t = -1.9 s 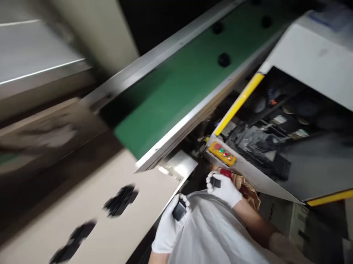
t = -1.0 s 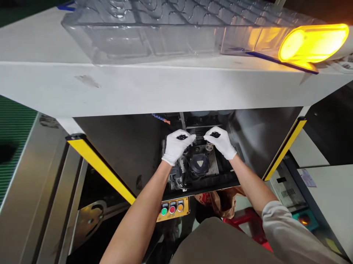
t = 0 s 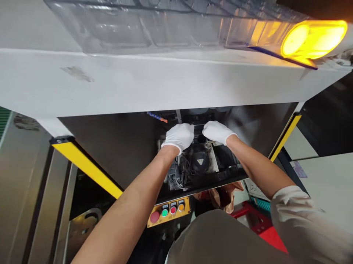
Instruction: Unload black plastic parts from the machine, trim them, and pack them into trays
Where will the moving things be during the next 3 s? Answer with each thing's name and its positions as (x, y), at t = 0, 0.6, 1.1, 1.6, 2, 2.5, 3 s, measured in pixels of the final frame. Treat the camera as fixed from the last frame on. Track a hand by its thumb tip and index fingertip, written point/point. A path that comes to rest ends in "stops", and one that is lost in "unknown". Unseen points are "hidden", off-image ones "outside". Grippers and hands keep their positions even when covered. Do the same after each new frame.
left hand: (195, 128)/(189, 135) (182, 125)/(188, 134) (179, 208)/(180, 210) unknown
right hand: (200, 134)/(205, 135) (207, 123)/(204, 134) (204, 178)/(201, 170) (163, 221)/(165, 210) outside unknown

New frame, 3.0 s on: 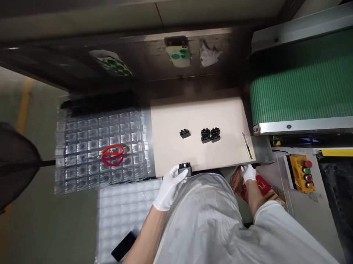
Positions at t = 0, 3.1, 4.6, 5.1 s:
black air blow gun: hidden (230, 189) (203, 196) (210, 200)
left hand: (189, 171)/(186, 167) (169, 130)/(167, 124) (120, 190)/(122, 189) (104, 177)/(102, 177)
right hand: (239, 163)/(240, 161) (225, 193)/(226, 194) (197, 191)/(201, 189) unknown

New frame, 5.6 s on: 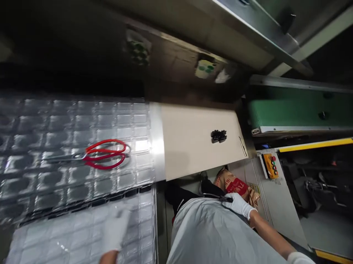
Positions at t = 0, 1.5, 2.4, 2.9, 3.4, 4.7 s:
black plastic part: (323, 115) (323, 115) (323, 115) hidden hidden (262, 145)
black plastic part: (328, 95) (328, 95) (328, 95) (328, 95) (321, 99) (265, 143)
bunch of black plastic parts: (218, 136) (221, 149) stops
black air blow gun: (226, 199) (253, 168) hidden hidden hidden hidden
left hand: (139, 205)/(139, 209) (222, 153)/(218, 143) unknown
right hand: (225, 193)/(226, 193) (251, 166)/(250, 165) (280, 166)/(277, 167) (320, 113)/(318, 115) (314, 158)/(307, 152) (258, 131)/(252, 143)

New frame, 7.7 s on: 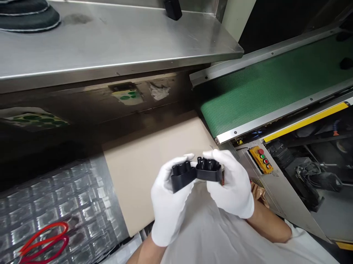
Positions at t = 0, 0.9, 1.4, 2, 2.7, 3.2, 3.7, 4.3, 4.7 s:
black plastic part: (209, 170) (201, 172) (205, 177) (201, 184) (210, 205) (195, 180) (192, 180) (190, 183) (201, 165)
black plastic part: (183, 176) (186, 175) (182, 180) (173, 192) (173, 195) (178, 192) (177, 191) (180, 187) (170, 188)
left hand: (196, 175)/(184, 160) (193, 179)/(186, 155) (190, 183)/(180, 164) (183, 196)/(170, 174) (181, 199)/(169, 176) (182, 188)/(175, 177) (181, 186)/(175, 177) (182, 187)/(175, 175) (170, 190)/(174, 174)
right hand: (208, 174)/(207, 153) (197, 176)/(198, 152) (199, 182)/(197, 163) (196, 187)/(192, 180) (204, 202)/(191, 183) (201, 179)/(193, 176) (199, 180)/(193, 179) (198, 188)/(185, 180) (204, 170)/(196, 160)

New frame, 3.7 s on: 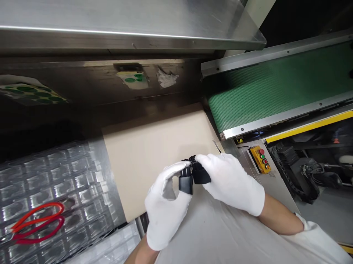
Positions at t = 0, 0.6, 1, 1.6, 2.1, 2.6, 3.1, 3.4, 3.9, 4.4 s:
black plastic part: (200, 172) (199, 175) (207, 158) (190, 153) stops
black plastic part: (185, 181) (188, 178) (175, 178) (168, 177) (179, 169) (179, 178) (173, 186) (180, 186) (220, 179) (235, 169)
metal trimming knife: (217, 147) (217, 147) (217, 147) (217, 147) (217, 144) (199, 167) (190, 180) (184, 188) (258, 205) (309, 218)
left hand: (189, 176)/(184, 166) (189, 177)/(184, 165) (175, 180)/(180, 165) (182, 179)/(176, 171) (192, 171)/(185, 162) (192, 178)/(183, 170) (178, 186)/(178, 180) (183, 187)/(185, 184) (215, 183)/(218, 182) (240, 179)/(239, 173)
right hand: (206, 173)/(200, 171) (206, 180)/(195, 171) (209, 163)/(202, 153) (192, 154)/(185, 149) (215, 148)/(217, 147) (207, 168)/(201, 165) unknown

